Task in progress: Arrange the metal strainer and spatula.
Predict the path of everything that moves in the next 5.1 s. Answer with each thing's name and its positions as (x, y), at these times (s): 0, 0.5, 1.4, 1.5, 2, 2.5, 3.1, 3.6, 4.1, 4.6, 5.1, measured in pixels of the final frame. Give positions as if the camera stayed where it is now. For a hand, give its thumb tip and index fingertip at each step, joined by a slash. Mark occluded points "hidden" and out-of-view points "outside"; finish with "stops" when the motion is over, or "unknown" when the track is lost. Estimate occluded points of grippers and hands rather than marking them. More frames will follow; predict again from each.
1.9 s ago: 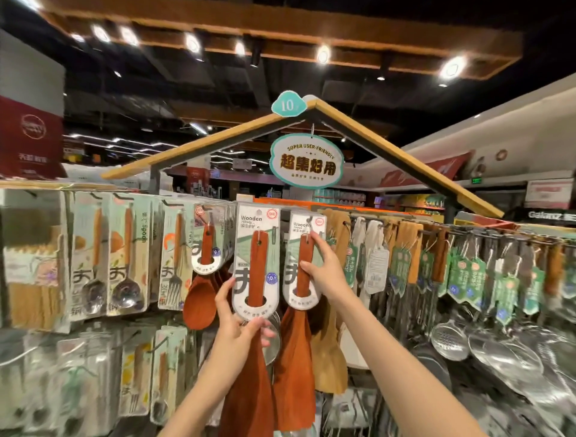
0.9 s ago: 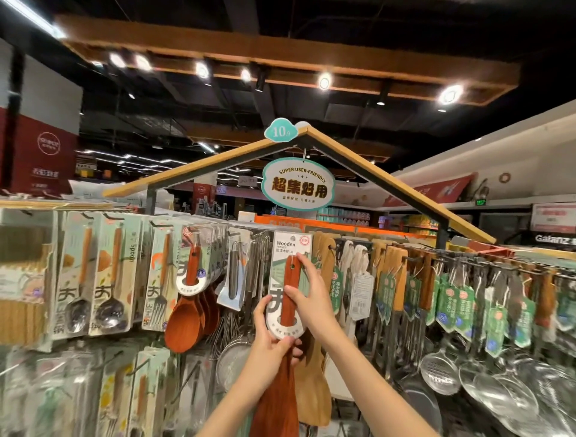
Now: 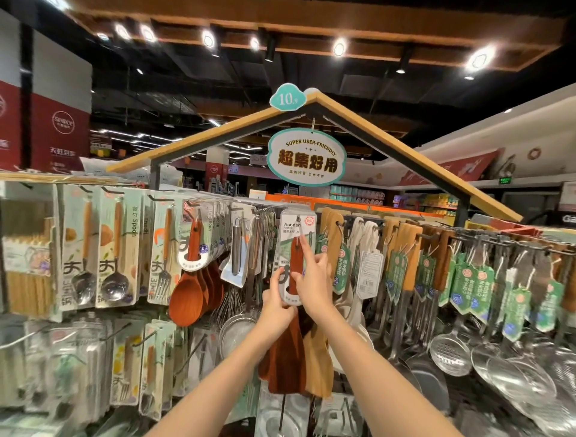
red-brown wooden spatula with card label: hidden hidden outside outside outside outside outside outside outside (227, 436) (286, 334)
left hand: (292, 306)/(285, 264) (279, 347)/(272, 312) outside outside outside outside outside outside outside (252, 398)/(251, 383) (291, 306)/(272, 257)
right hand: (295, 271)/(302, 232) (284, 315)/(288, 284) outside outside outside outside outside outside outside (239, 364)/(264, 308) (291, 279)/(295, 244)

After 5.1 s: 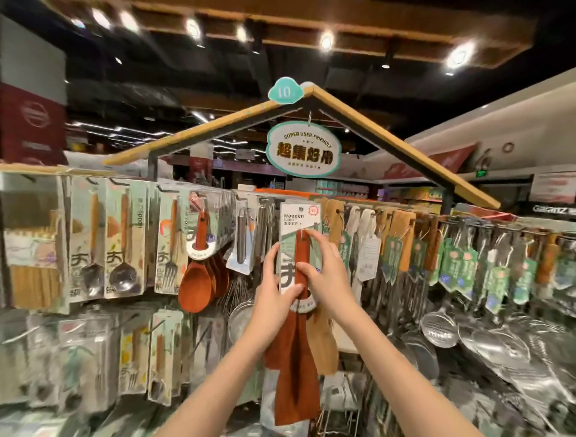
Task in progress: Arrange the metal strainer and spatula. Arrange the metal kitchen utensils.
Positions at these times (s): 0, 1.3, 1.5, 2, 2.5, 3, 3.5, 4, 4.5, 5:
red-brown wooden spatula with card label: (300, 309) (293, 290) stops
left hand: (300, 286)/(282, 241) (288, 356)/(287, 324) (284, 413)/(284, 374) outside outside outside outside outside outside outside
right hand: (299, 261)/(303, 228) (300, 372)/(302, 342) outside/(305, 400) outside outside outside outside outside outside outside

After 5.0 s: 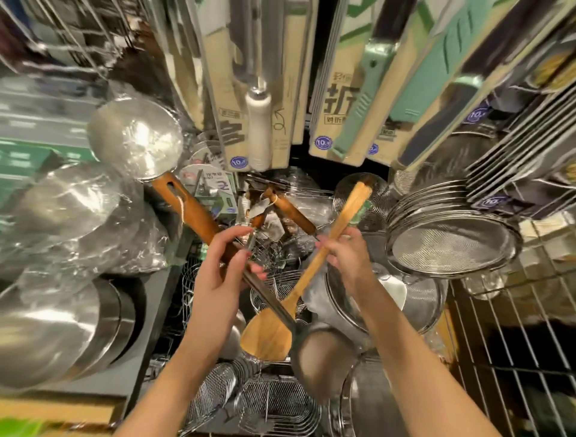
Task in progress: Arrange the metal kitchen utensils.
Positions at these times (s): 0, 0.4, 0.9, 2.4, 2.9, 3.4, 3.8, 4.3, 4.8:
light bamboo spatula: (308, 274) (314, 248) hidden hidden hidden hidden hidden hidden hidden
metal spatula with wooden handle: (261, 288) (215, 300) hidden hidden hidden hidden hidden hidden hidden
left hand: (245, 249)/(255, 231) (199, 252)/(215, 239) unknown
right hand: (317, 241)/(327, 231) (314, 219)/(322, 215) unknown

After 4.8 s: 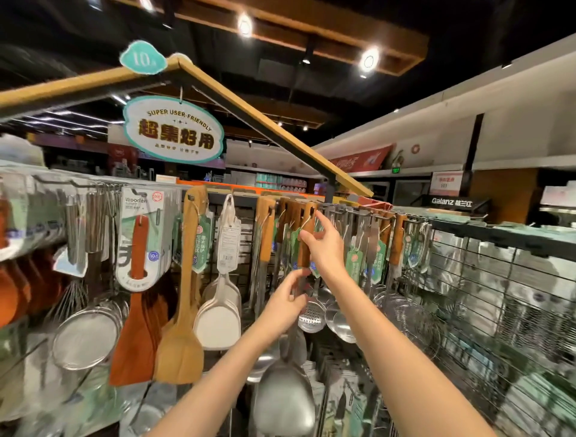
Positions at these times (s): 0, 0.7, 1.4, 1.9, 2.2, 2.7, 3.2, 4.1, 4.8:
metal spatula with wooden handle: (295, 311) (293, 299) stops
left hand: (307, 295)/(313, 269) (282, 313)/(282, 285) outside/(286, 428) outside outside outside outside outside outside
right hand: (304, 228)/(317, 209) (299, 255)/(309, 231) outside/(346, 436) outside outside outside outside outside outside

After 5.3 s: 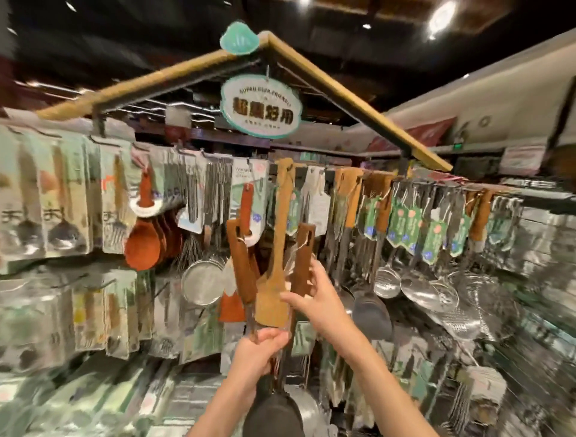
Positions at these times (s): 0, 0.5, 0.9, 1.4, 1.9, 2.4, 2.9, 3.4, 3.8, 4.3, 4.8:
metal spatula with dark wooden handle: (293, 320) (305, 289) (376, 265) (398, 252) (400, 252) (403, 252) (392, 253) (405, 299) (405, 299) (405, 299) hidden
metal spatula with wooden handle: (255, 333) (273, 303) (333, 277) (355, 264) (360, 262) (357, 264) (349, 261) (361, 265) (392, 264) (381, 266) (378, 256)
left hand: (285, 333)/(285, 335) (305, 298)/(304, 299) (368, 275)/(365, 277) (387, 259)/(383, 260) (392, 260)/(389, 261) (390, 261)/(388, 261) (374, 248)/(374, 262) (387, 257)/(380, 271) (419, 260)/(409, 269) (391, 242)/(370, 235) (395, 249)/(390, 214)
right hand: (278, 297)/(291, 262) (310, 237)/(334, 189) (377, 214)/(400, 175) (392, 198)/(411, 161) (399, 202)/(418, 170) (400, 202)/(421, 169) (383, 199)/(399, 168) (399, 196)/(409, 179) (398, 201)/(415, 172) (387, 203)/(406, 172) (380, 204)/(397, 175)

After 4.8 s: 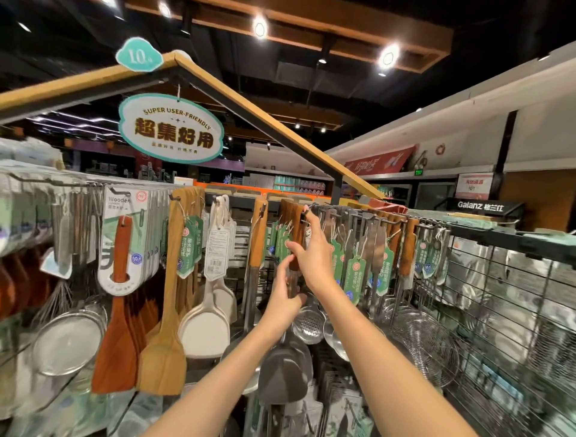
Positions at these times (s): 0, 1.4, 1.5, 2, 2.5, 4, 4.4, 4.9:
left hand: (308, 293)/(298, 252) outside outside (23, 326)/(43, 286) (134, 276)/(148, 247) (191, 256)/(198, 221) (193, 268)/(203, 235) (234, 368)/(239, 333)
right hand: (291, 240)/(307, 206) (36, 381)/(92, 329) (29, 375)/(85, 322) (105, 313)/(142, 275) (170, 268)/(198, 238) (218, 243)/(231, 209) (218, 243)/(230, 211) (247, 338)/(258, 309)

